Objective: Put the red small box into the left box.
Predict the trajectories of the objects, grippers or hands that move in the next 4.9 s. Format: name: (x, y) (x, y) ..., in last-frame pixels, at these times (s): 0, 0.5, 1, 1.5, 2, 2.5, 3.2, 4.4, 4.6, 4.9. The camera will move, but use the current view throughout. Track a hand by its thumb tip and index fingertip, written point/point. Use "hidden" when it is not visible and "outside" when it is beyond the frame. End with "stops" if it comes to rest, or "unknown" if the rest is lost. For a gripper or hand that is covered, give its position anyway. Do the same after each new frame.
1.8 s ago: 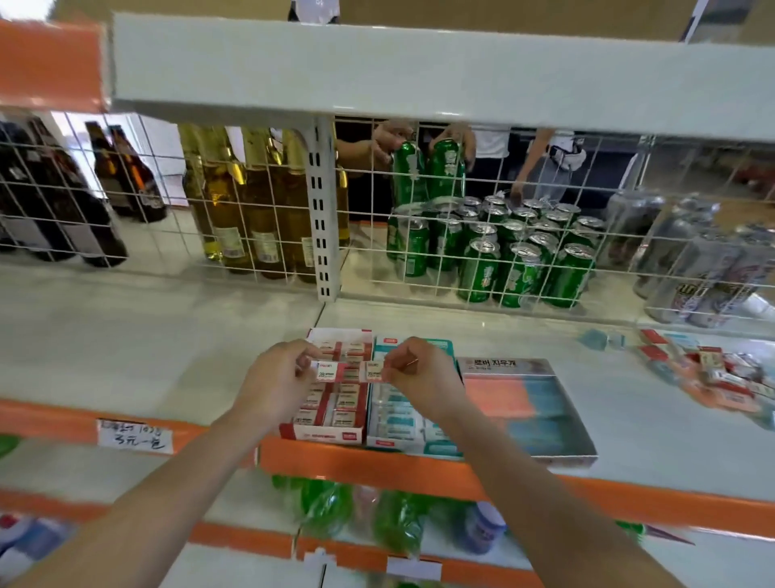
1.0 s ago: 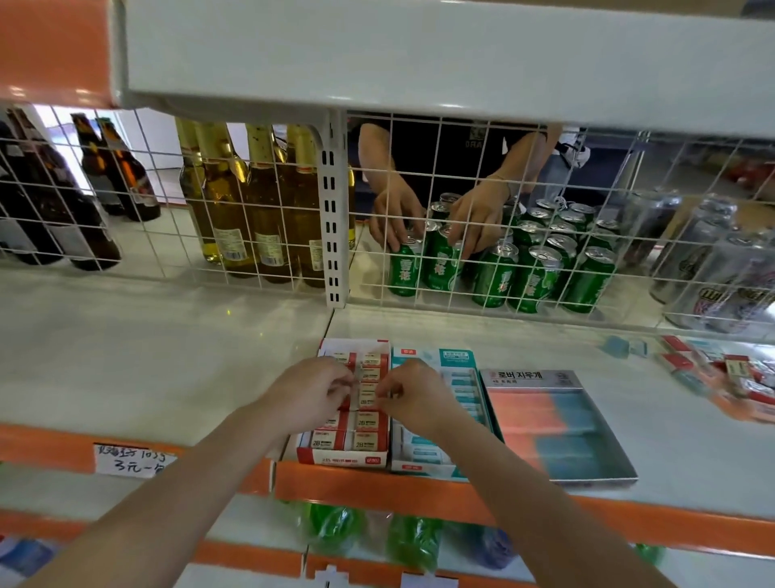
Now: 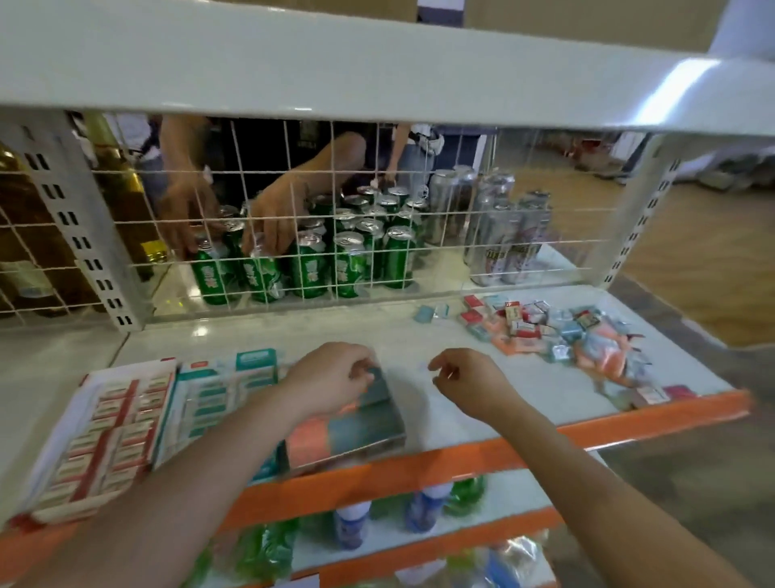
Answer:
small red and white eraser box: (513, 313) (513, 313) (513, 313) (513, 313) (512, 308) (508, 299) (461, 364) (457, 376) (452, 377) (450, 373)
small red and white eraser box: hidden hidden hidden hidden (545, 330) (546, 329) (512, 370) (507, 376) (514, 378) (498, 371)
left hand: (370, 370)/(377, 364) (467, 350)/(467, 350) (466, 340)/(463, 340) (473, 330)/(473, 329) (519, 309)/(505, 318) (518, 304)/(504, 301) (463, 371)/(457, 362) (441, 380)/(446, 368) (434, 377)/(440, 366) (432, 372)/(441, 362)
right hand: (440, 375)/(427, 367) (540, 340)/(535, 326) (521, 325)/(524, 333) (532, 308)/(531, 311) (559, 317)/(559, 314) (554, 320)/(553, 316) (508, 371)/(505, 359) (526, 370)/(520, 363) (522, 358)/(507, 350) (497, 371)/(487, 354)

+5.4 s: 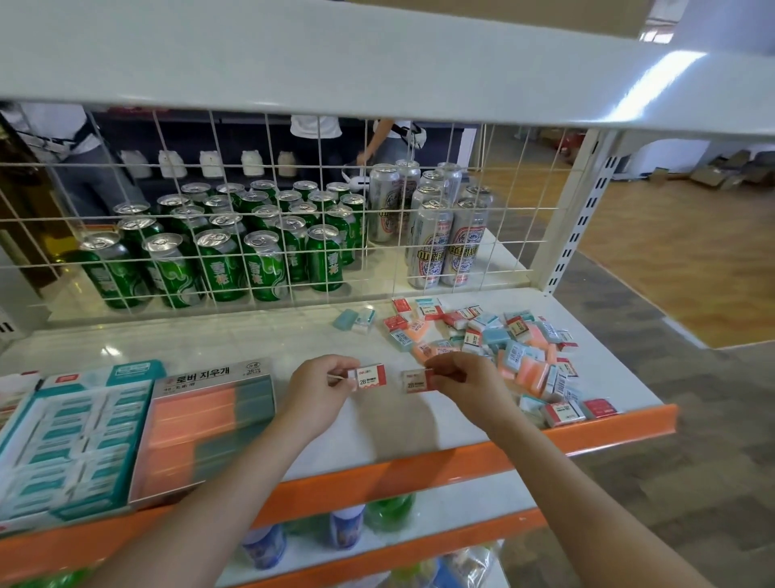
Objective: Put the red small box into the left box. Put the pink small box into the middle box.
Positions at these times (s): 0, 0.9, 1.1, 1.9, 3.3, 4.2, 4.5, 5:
small red and white eraser box: (369, 376) (260, 402) (180, 407) outside hidden hidden hidden hidden
small red and white eraser box: (417, 381) (319, 389) (243, 391) outside hidden hidden hidden hidden
left hand: (350, 379)/(359, 363) (246, 401)/(259, 379) (165, 405)/(185, 383) outside (117, 397)/(137, 393) (391, 356)/(395, 351) (382, 339)/(380, 334) (403, 323)/(386, 327)
right hand: (433, 377)/(424, 364) (333, 384)/(325, 372) (258, 389)/(249, 376) outside/(1, 400) (198, 392)/(198, 381) (475, 352)/(478, 343) (464, 334)/(477, 329) (460, 331)/(461, 322)

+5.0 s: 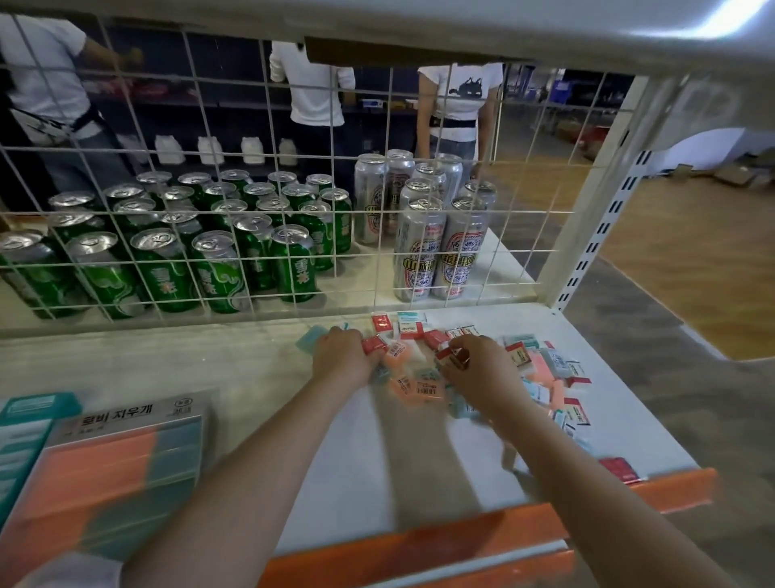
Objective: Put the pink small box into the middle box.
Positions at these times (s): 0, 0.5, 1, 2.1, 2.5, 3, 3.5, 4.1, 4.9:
small red and white eraser box: (373, 346) (354, 354) (310, 421) (301, 437) (303, 413) (310, 433) (285, 444) outside outside
small red and white eraser box: (458, 356) (418, 385) (384, 432) (380, 431) (369, 417) (362, 435) (342, 433) (91, 442) outside
left hand: (381, 345)/(362, 348) (359, 351)/(349, 345) (319, 424)/(312, 414) (315, 432)/(296, 414) (293, 402)/(296, 394) (292, 438)/(291, 425) (267, 442)/(267, 433) outside outside
right hand: (446, 361)/(448, 348) (408, 388)/(403, 372) (373, 441)/(374, 416) (373, 441)/(371, 409) (368, 400)/(366, 387) (377, 442)/(372, 427) (359, 440)/(355, 426) (114, 450)/(98, 435) outside

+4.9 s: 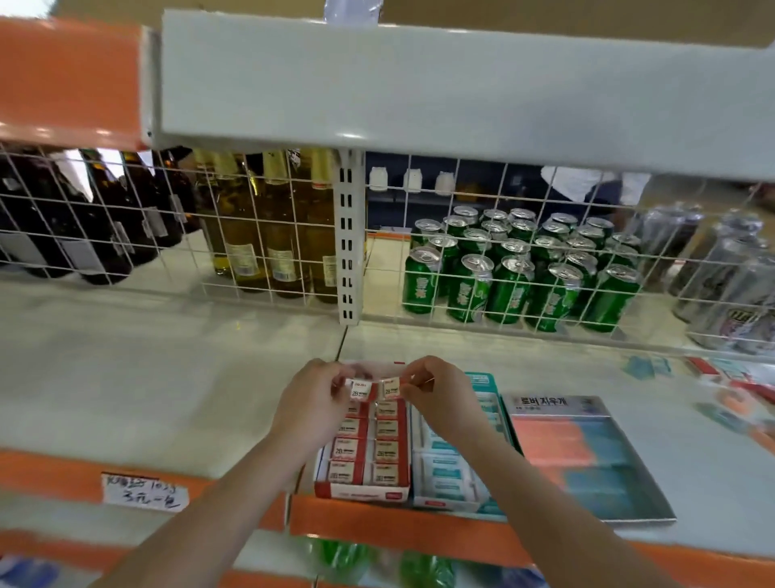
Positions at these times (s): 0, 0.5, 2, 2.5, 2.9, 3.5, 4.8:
small red and white eraser box: (391, 388) (383, 381) (387, 387) (386, 382) (385, 380) (378, 377) (403, 393)
left hand: (347, 376)/(357, 365) (354, 370)/(363, 367) (367, 388)/(378, 382) (369, 385)/(376, 383) (366, 373)/(374, 375) (360, 377)/(362, 380) (570, 402)/(568, 402)
right hand: (404, 379)/(403, 374) (397, 374)/(396, 382) (395, 385)/(392, 381) (395, 382)/(388, 380) (389, 379)/(389, 380) (377, 373)/(385, 373) (623, 416)/(606, 406)

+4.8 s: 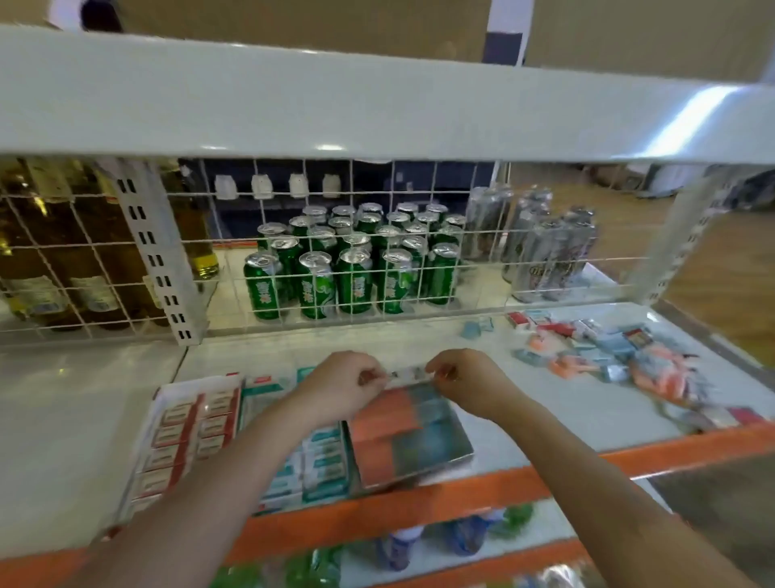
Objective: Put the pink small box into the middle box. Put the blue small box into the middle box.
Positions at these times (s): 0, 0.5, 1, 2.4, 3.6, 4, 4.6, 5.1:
small pink eraser box: hidden (569, 363) (567, 363) (549, 394) (545, 384) (532, 389) (415, 397) (371, 444)
small pink eraser box: hidden hidden (586, 360) (602, 397) (586, 380) (577, 390) (467, 390) (421, 415)
left hand: (386, 375)/(390, 375) (519, 380)/(519, 367) (556, 368)/(543, 349) (545, 393)/(534, 373) (526, 389)/(539, 375) (513, 394)/(526, 382) (396, 400)/(404, 383) (361, 433)/(359, 417)
right hand: (434, 377)/(425, 371) (581, 383)/(567, 368) (586, 358)/(573, 358) (616, 397)/(603, 376) (594, 385)/(592, 372) (585, 396)/(587, 385) (475, 387)/(475, 380) (432, 403)/(425, 398)

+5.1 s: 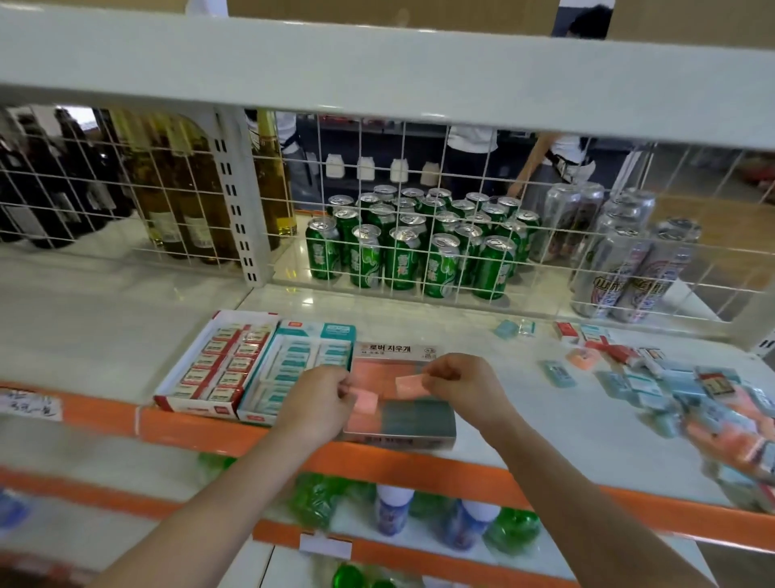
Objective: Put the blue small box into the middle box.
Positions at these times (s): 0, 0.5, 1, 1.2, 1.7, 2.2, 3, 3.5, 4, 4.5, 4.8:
small pink eraser box: (362, 400) (365, 408) (362, 415) (371, 420) hidden hidden (364, 404) stops
small pink eraser box: (412, 387) (406, 407) (378, 405) hidden hidden hidden (361, 422) stops
small blue eraser box: (557, 373) (557, 373) (557, 373) (557, 373) (557, 373) (557, 373) (557, 373) (560, 389) (541, 392) (534, 403) (531, 402)
small blue eraser box: (613, 384) (613, 384) (613, 384) (613, 384) (613, 384) (613, 384) (613, 384) (610, 400) (603, 400) (594, 415) (591, 409)
left hand: (354, 387)/(358, 374) (351, 382)/(357, 367) (349, 392)/(360, 378) (372, 406)/(383, 391) (394, 422)/(396, 408) (432, 390)/(434, 385) (562, 389)/(563, 372) (574, 385)/(567, 374) (540, 392)/(545, 382) (540, 407)/(534, 386) (533, 408)/(533, 390)
right hand: (426, 379)/(421, 373) (416, 394)/(411, 389) (390, 395)/(384, 393) (438, 387)/(428, 375) (451, 398)/(450, 370) (500, 400)/(490, 384) (633, 400)/(628, 375) (615, 395)/(604, 392) (603, 399)/(607, 391) (601, 419)/(603, 400) (596, 407)/(593, 387)

